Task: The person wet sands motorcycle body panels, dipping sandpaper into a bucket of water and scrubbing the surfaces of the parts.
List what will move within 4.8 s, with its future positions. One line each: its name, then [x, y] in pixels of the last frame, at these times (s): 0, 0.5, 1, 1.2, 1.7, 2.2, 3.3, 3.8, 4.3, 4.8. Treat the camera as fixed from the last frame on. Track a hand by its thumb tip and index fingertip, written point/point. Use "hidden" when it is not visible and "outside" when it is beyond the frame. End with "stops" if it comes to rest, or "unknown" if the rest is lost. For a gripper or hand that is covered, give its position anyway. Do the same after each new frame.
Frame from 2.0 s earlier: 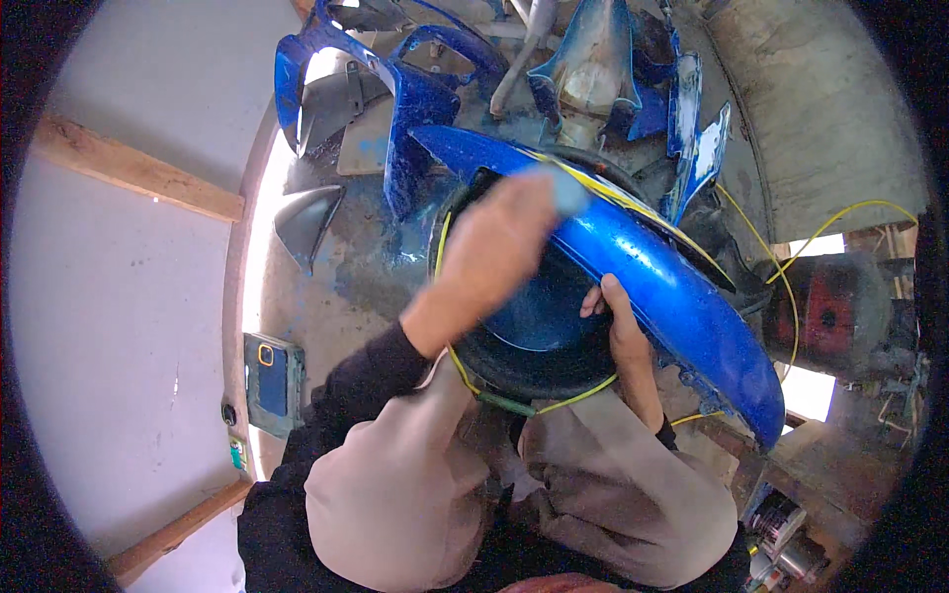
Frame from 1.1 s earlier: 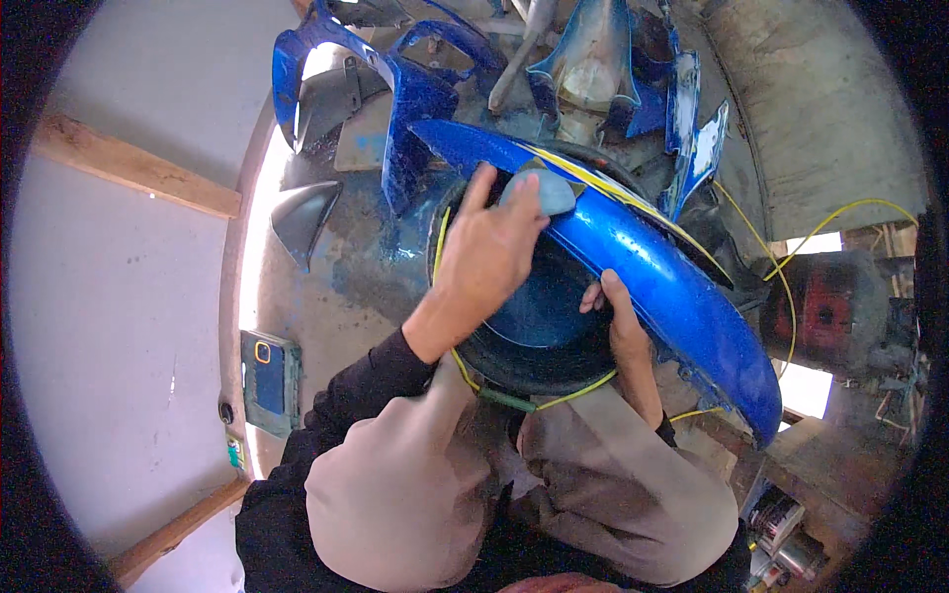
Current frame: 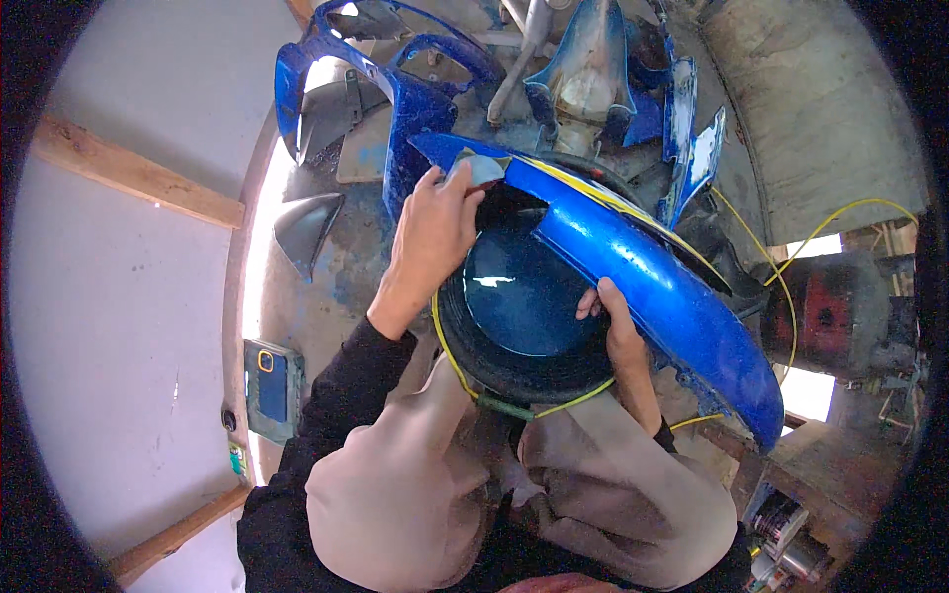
long blue motorcycle side panel with yellow stripe: [638, 262] [632, 258] [630, 259] [633, 258] [638, 260] [646, 260] [282, 175] [445, 160] [615, 235] [629, 263]
folded blue-grey sandpaper: [480, 170] [431, 133] [460, 152] [444, 139] [467, 140] [487, 144] [88, 250] [222, 198] [266, 186] [415, 149]
left hand: [468, 176]/[470, 158] [447, 150]/[445, 139] [468, 166]/[465, 158] [451, 154]/[450, 141] [471, 158]/[471, 147] [475, 160]/[470, 147] [102, 265]/[83, 242] [227, 225]/[197, 186] [248, 197]/[254, 184] [420, 172]/[425, 147]
right hand: [604, 270]/[579, 299] [605, 269]/[580, 297] [611, 269]/[585, 297] [611, 267]/[580, 294] [624, 275]/[585, 285] [625, 283]/[585, 299] [243, 209]/[239, 257] [410, 186]/[369, 207] [605, 259]/[560, 266] [616, 283]/[576, 300]

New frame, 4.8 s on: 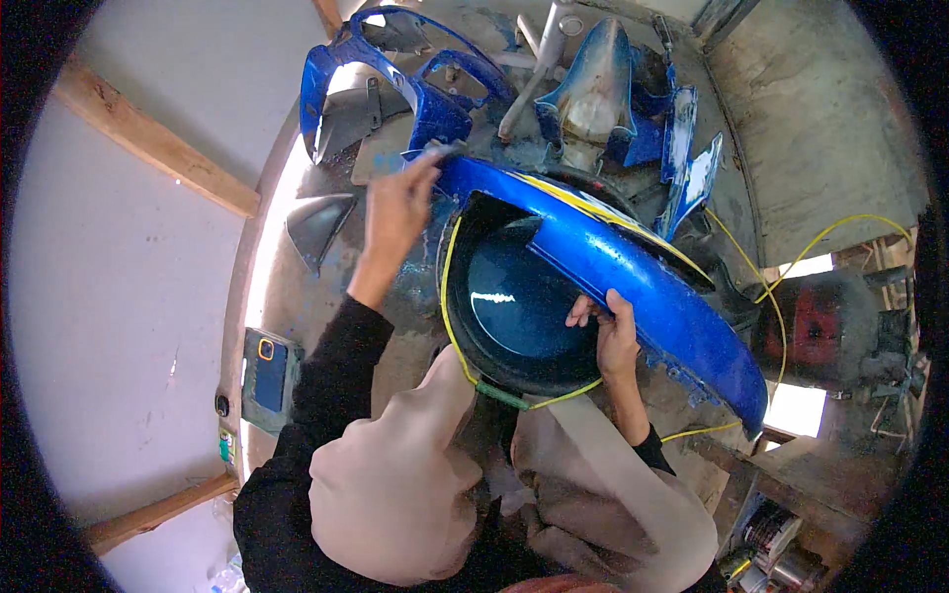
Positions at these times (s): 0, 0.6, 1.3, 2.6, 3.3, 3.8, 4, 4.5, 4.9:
folded blue-grey sandpaper: [434, 154] [442, 155] [436, 153] [463, 183] [448, 169] [423, 157] [452, 169] [468, 187] [557, 219]
left hand: [437, 175]/[443, 154] [456, 178]/[465, 159] [429, 164]/[442, 144] [440, 184]/[451, 170] [436, 187]/[441, 176] [433, 182]/[437, 169] [446, 190]/[452, 176] [444, 193]/[451, 179] [528, 226]/[547, 209]

